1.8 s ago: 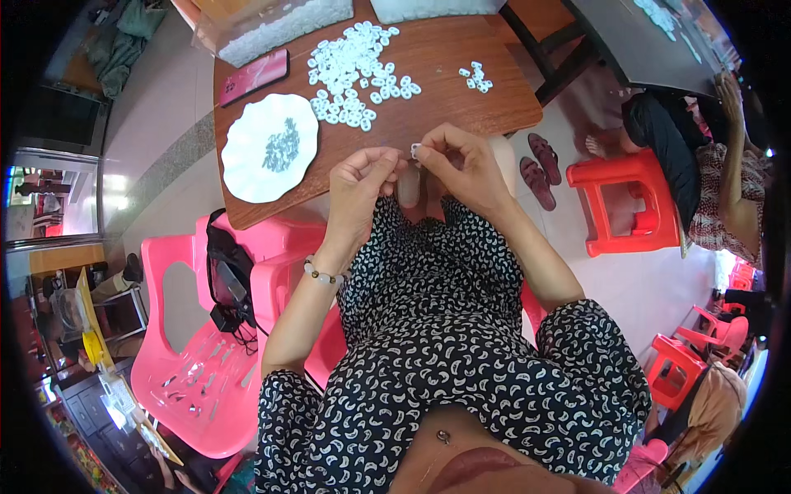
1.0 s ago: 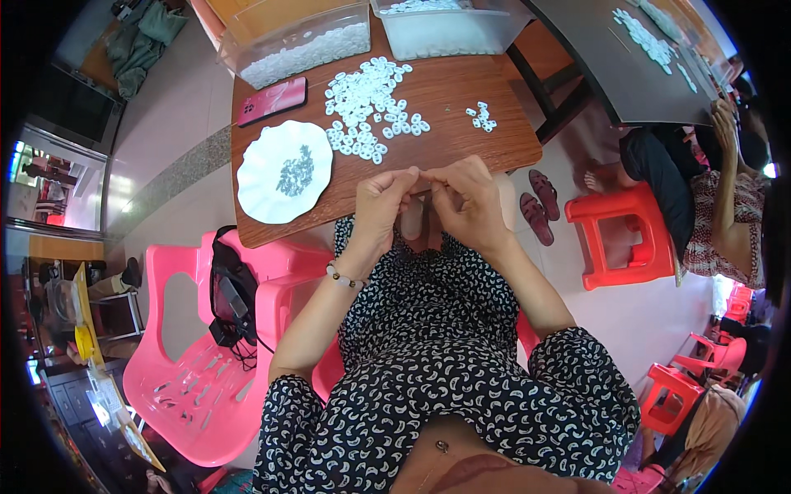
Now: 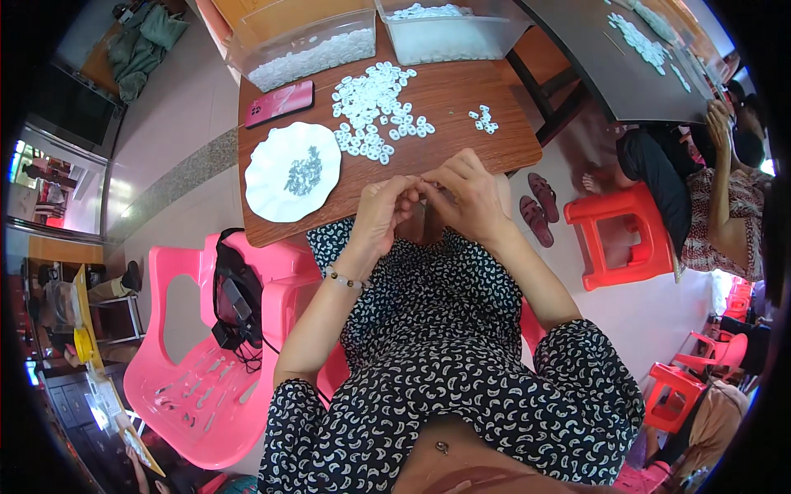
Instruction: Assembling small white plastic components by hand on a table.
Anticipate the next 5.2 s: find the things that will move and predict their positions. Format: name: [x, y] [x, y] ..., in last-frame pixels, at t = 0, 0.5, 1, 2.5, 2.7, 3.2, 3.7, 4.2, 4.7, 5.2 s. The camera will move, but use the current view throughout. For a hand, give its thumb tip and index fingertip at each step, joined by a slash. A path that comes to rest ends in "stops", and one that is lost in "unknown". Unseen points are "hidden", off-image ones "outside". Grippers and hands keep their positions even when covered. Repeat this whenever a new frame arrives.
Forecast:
right hand: [432, 188]/[430, 176] [432, 187]/[430, 181] [433, 184]/[428, 176] [432, 177]/[433, 182] stops

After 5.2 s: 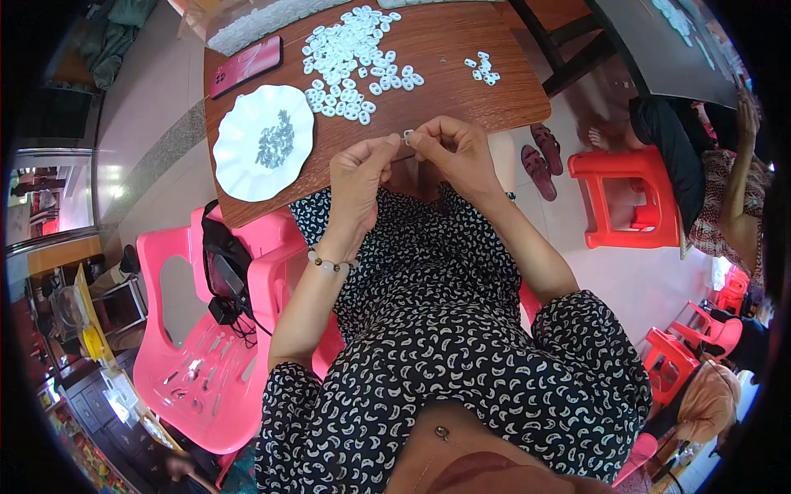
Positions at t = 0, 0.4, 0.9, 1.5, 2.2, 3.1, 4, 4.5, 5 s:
small white plastic insert: [409, 137] [409, 135] [421, 118] [426, 104] [428, 102] [442, 100] [425, 131] stops
white oval two-hole plastic shell: hidden hidden hidden hidden [369, 105] [403, 129] [400, 130] [405, 132] [409, 133]
tiny metal spring: [405, 129] [408, 125] [412, 120] [418, 105] [419, 103] [432, 100] [414, 133] [418, 134] hidden
left hand: [393, 139]/[399, 143] [393, 137]/[401, 141] [377, 127]/[388, 124] [380, 94]/[369, 83] [364, 107]/[372, 96] [398, 129]/[402, 121] [388, 133]/[400, 127] [396, 137]/[406, 129] [400, 137]/[409, 131]
right hand: [414, 137]/[416, 144] [413, 134]/[417, 141] [427, 120]/[426, 125] [430, 105]/[430, 109] [434, 103]/[431, 109] [446, 102]/[443, 106] [430, 133]/[432, 141] stops

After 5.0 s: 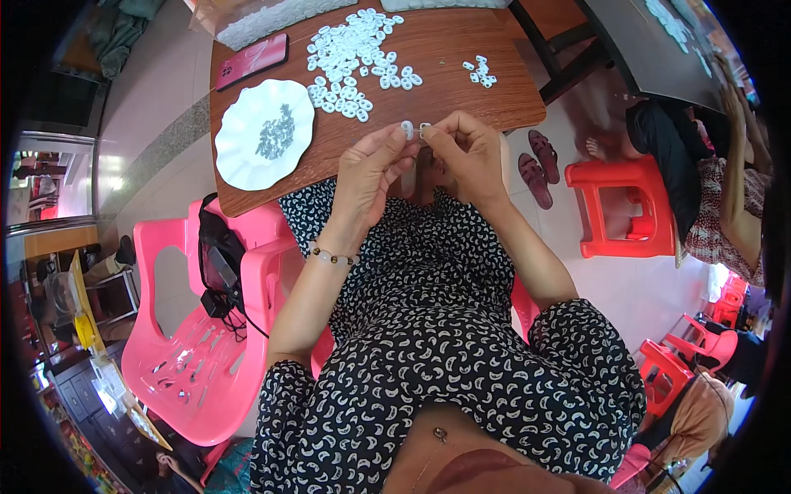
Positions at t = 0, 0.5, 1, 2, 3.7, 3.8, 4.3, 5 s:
small white plastic insert: [425, 130] [426, 135] [439, 141] [443, 145] hidden hidden hidden hidden
white oval two-hole plastic shell: [407, 130] [416, 136] [430, 139] [435, 142] [442, 153] [442, 153] [444, 137] [437, 117]
left hand: [398, 132]/[408, 128] [409, 139]/[414, 132] [414, 137]/[425, 135] [425, 141]/[431, 140] [428, 150]/[434, 160] [428, 150]/[434, 161] [427, 140]/[438, 149] [424, 118]/[436, 124]
right hand: [429, 133]/[432, 140] [429, 140]/[430, 146] [440, 148]/[438, 132] [443, 152]/[443, 151] [441, 159]/[420, 141] [441, 159]/[420, 141] [443, 145]/[422, 130] [450, 118]/[423, 105]

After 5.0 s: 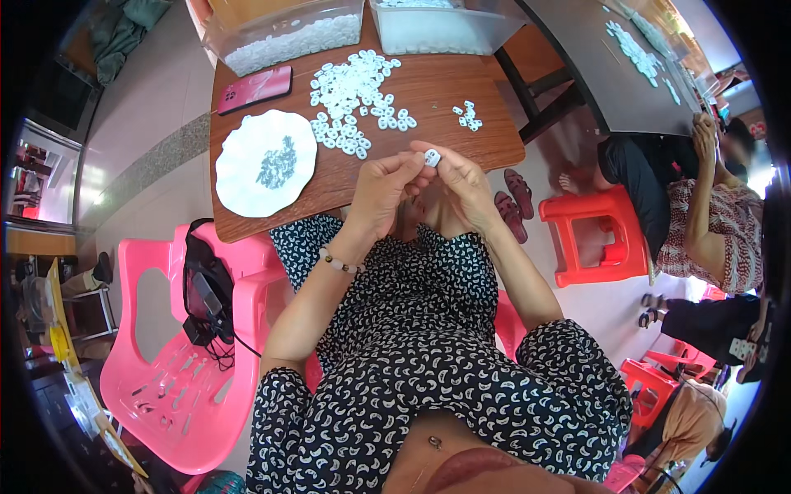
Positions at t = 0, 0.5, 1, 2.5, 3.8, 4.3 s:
white oval two-hole plastic shell: [431, 158] [439, 61] hidden hidden hidden hidden
left hand: [420, 158]/[429, 165] [378, 161]/[366, 177] [377, 163]/[368, 177] [375, 161]/[369, 170] [287, 149]/[280, 151] [280, 145]/[282, 144]
right hand: [445, 160]/[419, 147] [439, 60]/[430, 62] outside [395, 119]/[395, 121] [404, 181]/[405, 188] [358, 168]/[358, 173]

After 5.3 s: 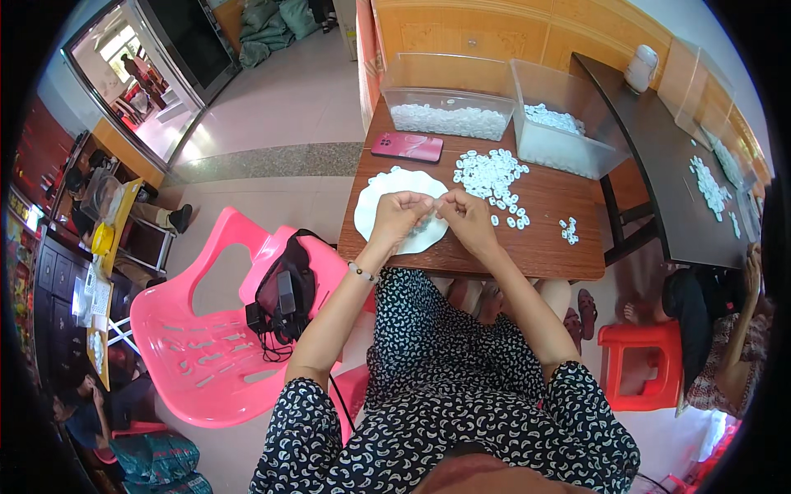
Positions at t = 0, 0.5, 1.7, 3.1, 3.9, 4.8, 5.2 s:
small white plastic insert: hidden hidden [460, 218] [516, 262] [513, 265] stops
left hand: [431, 200]/[432, 202] [427, 203]/[428, 204] [426, 208]/[424, 206] [505, 256]/[504, 261] [504, 259]/[503, 266] stops
right hand: [438, 205]/[438, 206] [433, 202]/[435, 211] [468, 217]/[462, 226] [523, 262]/[517, 271] [520, 266]/[519, 274] stops

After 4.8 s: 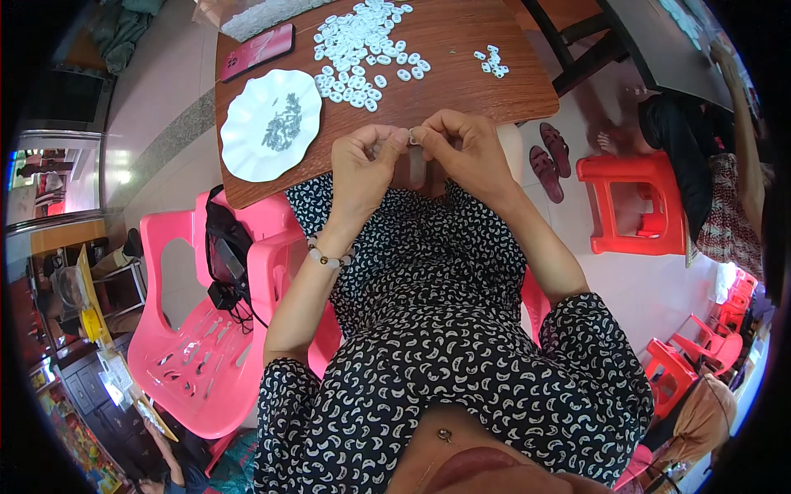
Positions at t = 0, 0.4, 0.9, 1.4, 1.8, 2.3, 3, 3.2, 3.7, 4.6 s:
small white plastic insert: [414, 136] [415, 134] [417, 132] [415, 137] [417, 135] [489, 120] [485, 138] [488, 137] [483, 131] [452, 137]
white oval two-hole plastic shell: hidden hidden hidden hidden hidden hidden hidden hidden [390, 72] [415, 132]
tiny metal spring: hidden hidden [408, 132] [434, 126] [455, 122] [480, 117] [477, 134] [479, 133] [474, 127] [442, 135]
left hand: [405, 134]/[409, 139] [404, 132]/[411, 138] [394, 129]/[406, 141] [400, 132]/[408, 142] [402, 131]/[408, 137] [390, 90]/[387, 72] [380, 88]/[369, 74] [382, 85]/[369, 76] [399, 82]/[391, 72] [403, 130]/[418, 132]
right hand: [420, 133]/[425, 141] [422, 132]/[426, 142] [423, 131]/[427, 140] [421, 135]/[425, 144] [422, 132]/[425, 143] [494, 121]/[491, 127] [493, 136]/[490, 146] [494, 137]/[491, 145] [489, 129]/[485, 137] [458, 134]/[460, 146]

